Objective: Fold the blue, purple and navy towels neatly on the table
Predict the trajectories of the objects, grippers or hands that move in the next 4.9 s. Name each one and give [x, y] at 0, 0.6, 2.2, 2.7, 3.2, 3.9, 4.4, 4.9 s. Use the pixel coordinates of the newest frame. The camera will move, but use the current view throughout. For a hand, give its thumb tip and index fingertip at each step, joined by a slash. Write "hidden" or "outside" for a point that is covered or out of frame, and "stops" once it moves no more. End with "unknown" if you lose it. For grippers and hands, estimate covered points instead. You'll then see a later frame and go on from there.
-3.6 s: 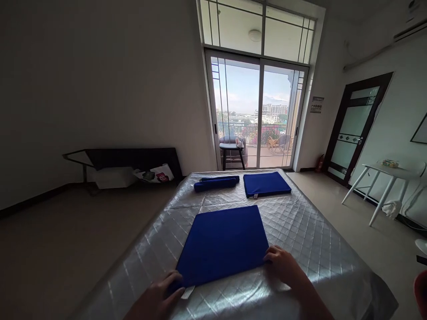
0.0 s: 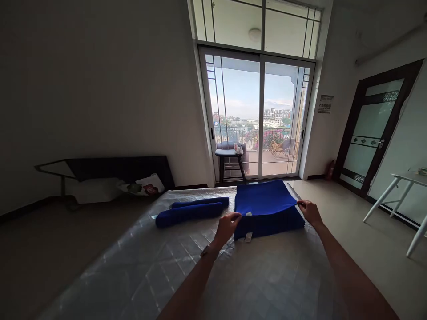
folded blue towel: [265, 197] [266, 207] stops
long blue towel: [189, 214] [189, 214] [189, 214] [189, 214] [193, 230] outside outside outside
left hand: [240, 215]/[242, 215] [239, 230]/[240, 232] [247, 232]/[249, 231] unknown
right hand: [299, 203]/[294, 203] [301, 217]/[297, 217] [289, 217]/[284, 213] unknown

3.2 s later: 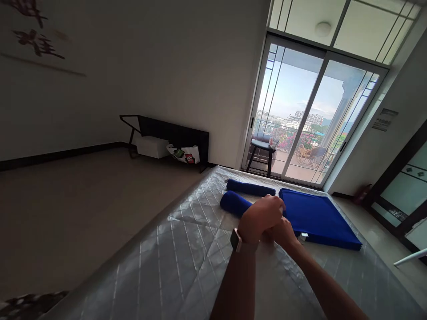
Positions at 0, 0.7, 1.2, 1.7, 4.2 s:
long blue towel: [246, 211] outside outside outside [288, 263]
left hand: [276, 207]/[282, 210] outside outside unknown
right hand: [272, 230]/[269, 224] outside outside unknown

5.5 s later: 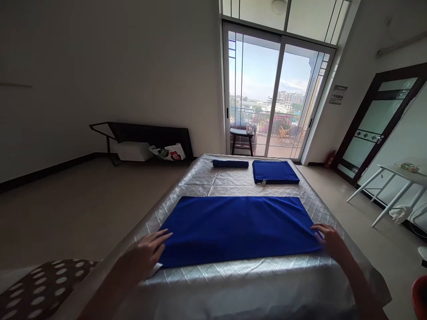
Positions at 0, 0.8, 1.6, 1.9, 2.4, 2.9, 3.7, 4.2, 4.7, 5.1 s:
right hand: [311, 230]/[305, 228] [281, 202]/[283, 196] [249, 201]/[252, 194] [241, 206]/[243, 198] [293, 202]/[296, 196] [293, 201]/[296, 196] [234, 206]/[237, 197] [285, 204]/[288, 200] [255, 202]/[258, 196] [248, 204]/[251, 196]

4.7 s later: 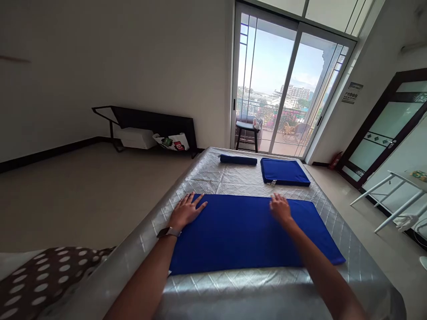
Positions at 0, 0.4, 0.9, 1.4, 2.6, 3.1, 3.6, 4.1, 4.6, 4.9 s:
right hand: [264, 203]/[267, 197] [258, 206]/[260, 197] [303, 205]/[307, 201] [283, 202]/[284, 196] [273, 203]/[276, 198] [272, 205]/[275, 197] [283, 203]/[286, 196] [273, 210]/[278, 202] [279, 212]/[284, 202] [244, 225]/[252, 210]

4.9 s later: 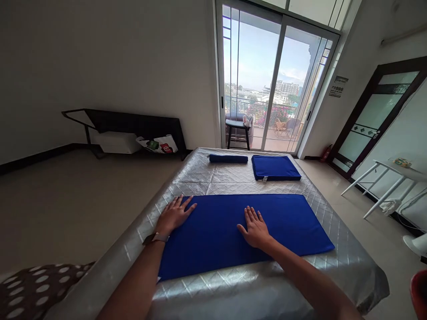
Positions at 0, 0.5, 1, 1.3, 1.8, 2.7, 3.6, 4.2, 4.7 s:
left hand: [194, 204]/[190, 195] [193, 204]/[189, 195] [192, 229]/[195, 215] [183, 248]/[183, 230] [181, 233]/[181, 221] [189, 206]/[185, 196] stops

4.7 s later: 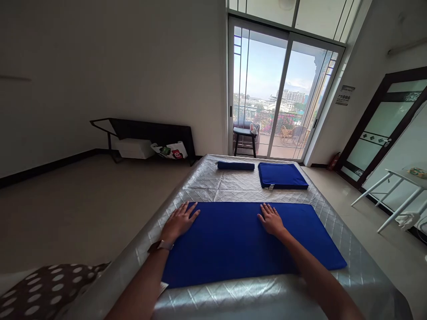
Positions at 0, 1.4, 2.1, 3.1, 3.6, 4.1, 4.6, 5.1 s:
right hand: [258, 213]/[260, 204] [282, 210]/[285, 202] [254, 211]/[255, 202] [303, 207]/[305, 201] [252, 212]/[254, 204] [303, 209]/[308, 203] [294, 205]/[295, 197] [263, 210]/[266, 202]

